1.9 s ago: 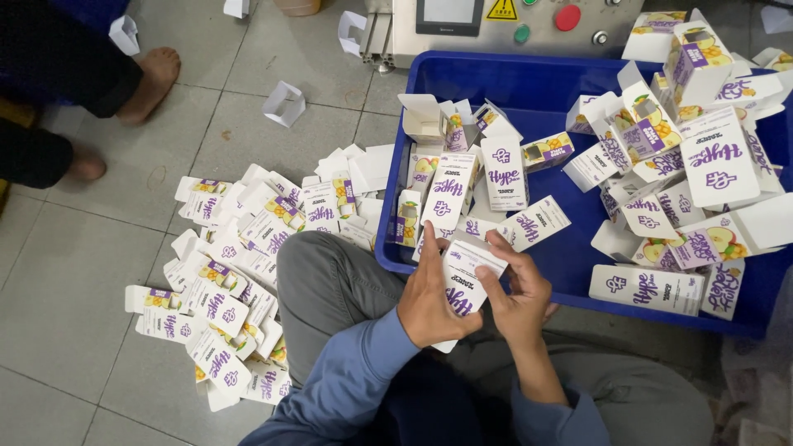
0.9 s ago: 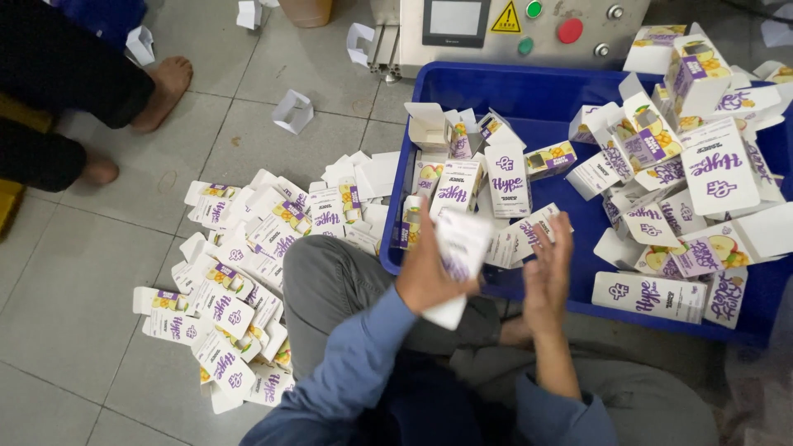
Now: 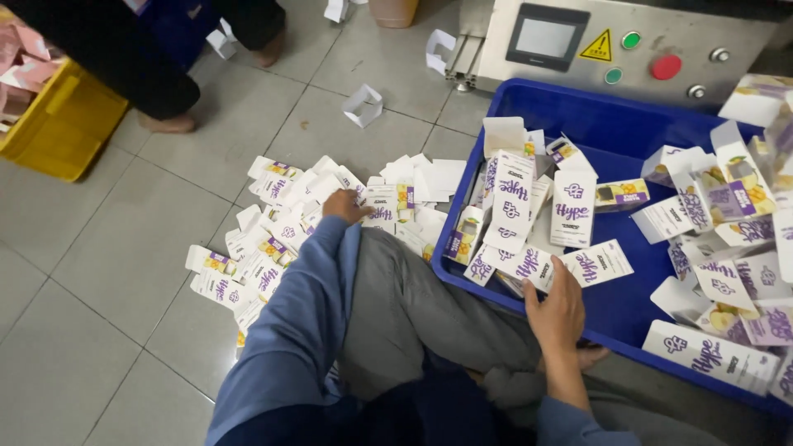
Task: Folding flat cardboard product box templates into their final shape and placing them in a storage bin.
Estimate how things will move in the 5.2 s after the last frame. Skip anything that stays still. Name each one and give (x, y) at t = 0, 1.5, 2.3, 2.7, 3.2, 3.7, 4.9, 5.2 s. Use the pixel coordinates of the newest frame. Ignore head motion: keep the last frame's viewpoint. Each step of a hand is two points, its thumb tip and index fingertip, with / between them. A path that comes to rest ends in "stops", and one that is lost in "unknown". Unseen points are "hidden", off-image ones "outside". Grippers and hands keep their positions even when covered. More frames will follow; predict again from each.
white and purple Hype carton: (337, 190) (514, 252) (519, 278) (522, 286) (522, 320) (521, 312) (515, 302) (520, 306)
left hand: (372, 211)/(356, 196) (475, 269)/(470, 259) (521, 293)/(510, 269) (522, 298)/(514, 272) (529, 311)/(526, 275) (546, 357)/(512, 249) (524, 337)/(500, 254) (526, 342)/(505, 260)
right hand: (526, 284)/(554, 258) (504, 304)/(553, 256) (523, 309)/(534, 277) (546, 306)/(568, 262) (547, 324)/(550, 296) (548, 308)/(611, 299) (533, 311)/(538, 279) (520, 309)/(528, 294)

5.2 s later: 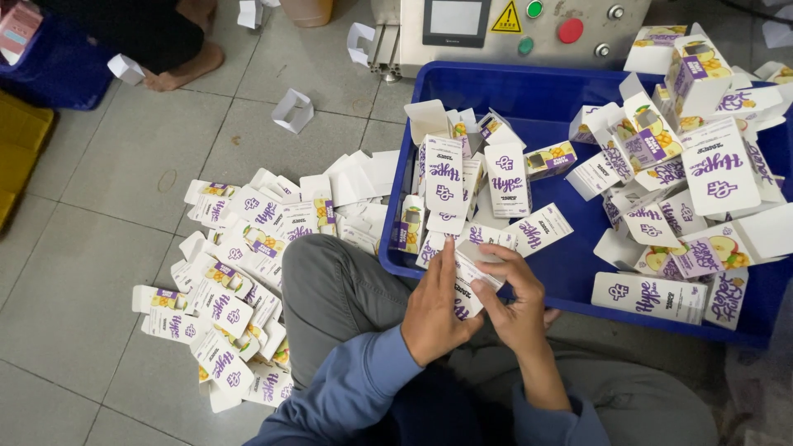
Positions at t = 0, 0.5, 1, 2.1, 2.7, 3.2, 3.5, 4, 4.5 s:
white and purple Hype carton: (471, 278) (549, 243) (554, 211) stops
white and purple Hype carton: (306, 221) (306, 221) (306, 221) (303, 209) (285, 147) (473, 241) (461, 253) (467, 262) (477, 310)
left hand: (481, 312)/(448, 236) (480, 298)/(423, 226) (482, 300)/(470, 251) (318, 220)/(273, 205) (286, 157)/(280, 150) (478, 273)/(463, 245) (469, 270)/(452, 248) (466, 262)/(438, 210) (474, 286)/(473, 262)
right hand: (470, 280)/(474, 265) (599, 242)/(604, 233) (545, 247)/(537, 244) (469, 256)/(473, 250) (471, 254)/(473, 243) (439, 290)/(516, 225) (440, 287)/(466, 264) (452, 281)/(486, 234) (497, 280)/(497, 281)

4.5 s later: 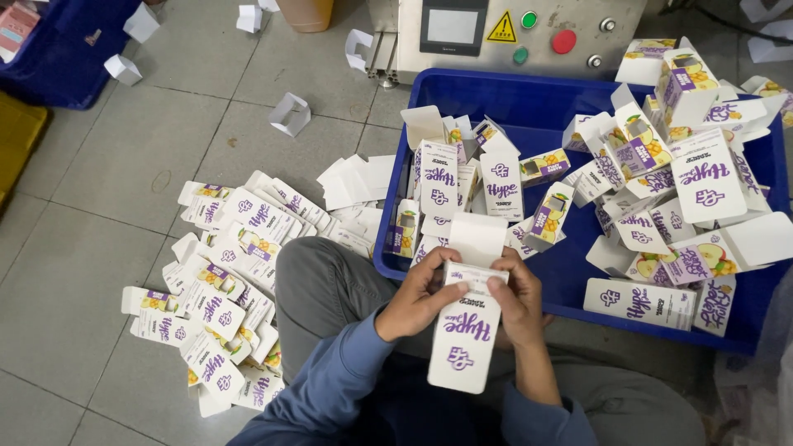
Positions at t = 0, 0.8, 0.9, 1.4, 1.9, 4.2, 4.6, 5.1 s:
white and purple Hype carton: (468, 310) (466, 299) (463, 303) (461, 293) (460, 291) (507, 206) stops
left hand: (466, 287)/(465, 263) (485, 332)/(460, 247) (486, 334)/(459, 242) (468, 320)/(448, 235) (466, 322)/(430, 232) (431, 376)/(478, 331) (493, 410)/(510, 398) (274, 250)/(253, 233)
right hand: (489, 281)/(489, 282) (487, 275)/(502, 287) (474, 277)/(500, 277) (492, 271)/(487, 260) (485, 272)/(479, 260) (412, 353)/(420, 320) (484, 256)/(535, 227) (529, 221)/(554, 205)

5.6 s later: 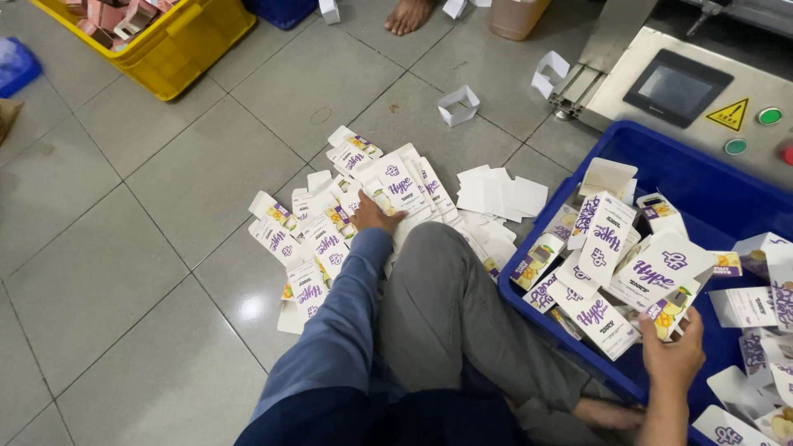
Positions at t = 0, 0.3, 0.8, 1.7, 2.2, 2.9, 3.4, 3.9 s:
white and purple Hype carton: (662, 280) (672, 274) (705, 296) stops
white and purple Hype carton: (394, 188) (382, 169) (521, 254) (592, 316) (576, 339) (582, 346) (589, 344) (573, 370)
left hand: (406, 214)/(358, 192) (383, 193)/(373, 184) (501, 290)/(516, 281) (587, 347)/(551, 300) (545, 352)/(557, 326) (583, 401)/(590, 312) (590, 351)/(589, 283) (593, 352)/(589, 332)
right hand: (645, 320)/(690, 309) (653, 317)/(693, 311) (593, 334)/(616, 303) (588, 342)/(678, 323) (605, 361)/(671, 331) (623, 345)/(604, 333) (606, 337)/(643, 310) (604, 347)/(605, 355)

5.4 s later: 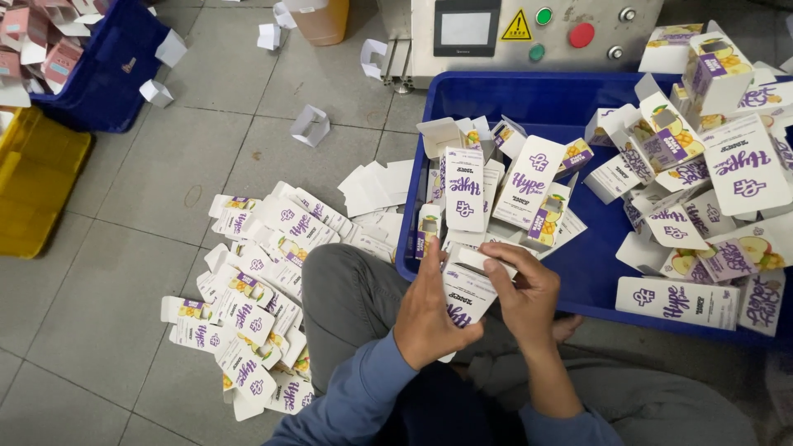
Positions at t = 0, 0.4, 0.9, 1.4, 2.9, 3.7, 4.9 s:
white and purple Hype carton: (466, 292) (462, 293) (450, 283) (490, 277) (500, 117) stops
white and purple Hype carton: (295, 232) (295, 232) (295, 232) (295, 232) (288, 216) (276, 153) (460, 257)
left hand: (479, 319)/(429, 236) (474, 318)/(425, 236) (463, 313)/(406, 229) (478, 323)/(439, 245) (311, 240)/(260, 218) (265, 187)/(258, 182) (456, 258)/(446, 253)
right hand: (482, 261)/(483, 255) (475, 267)/(474, 260) (457, 280)/(452, 259) (518, 254)/(532, 223) (498, 247)/(505, 235) (491, 252)/(498, 232) (460, 285)/(460, 258)

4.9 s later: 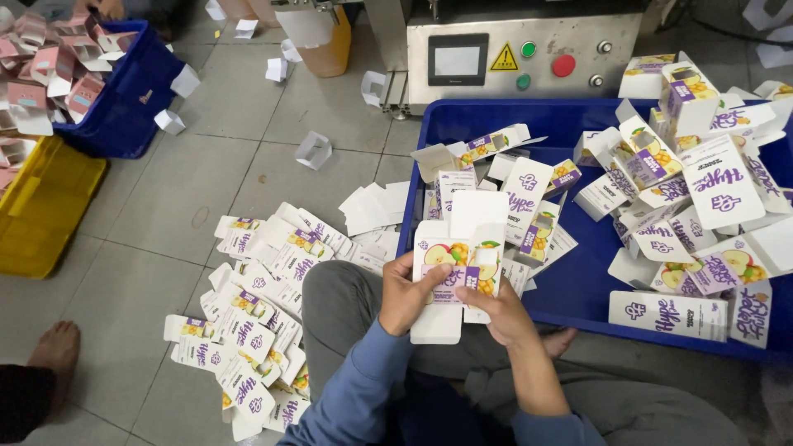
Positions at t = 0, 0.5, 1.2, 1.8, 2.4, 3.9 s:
white and purple Hype carton: (458, 266) (449, 283) (483, 295) (471, 319) (475, 301) (470, 296)
left hand: (454, 268)/(445, 264) (432, 260)/(452, 267) (488, 313)/(461, 238) (472, 322)/(463, 266) (488, 328)/(439, 240) (477, 329)/(427, 246)
right hand: (459, 296)/(459, 270) (488, 300)/(476, 250) (487, 285)/(513, 245) (489, 289)/(533, 249) (498, 270)/(498, 260) (473, 292)/(472, 264)

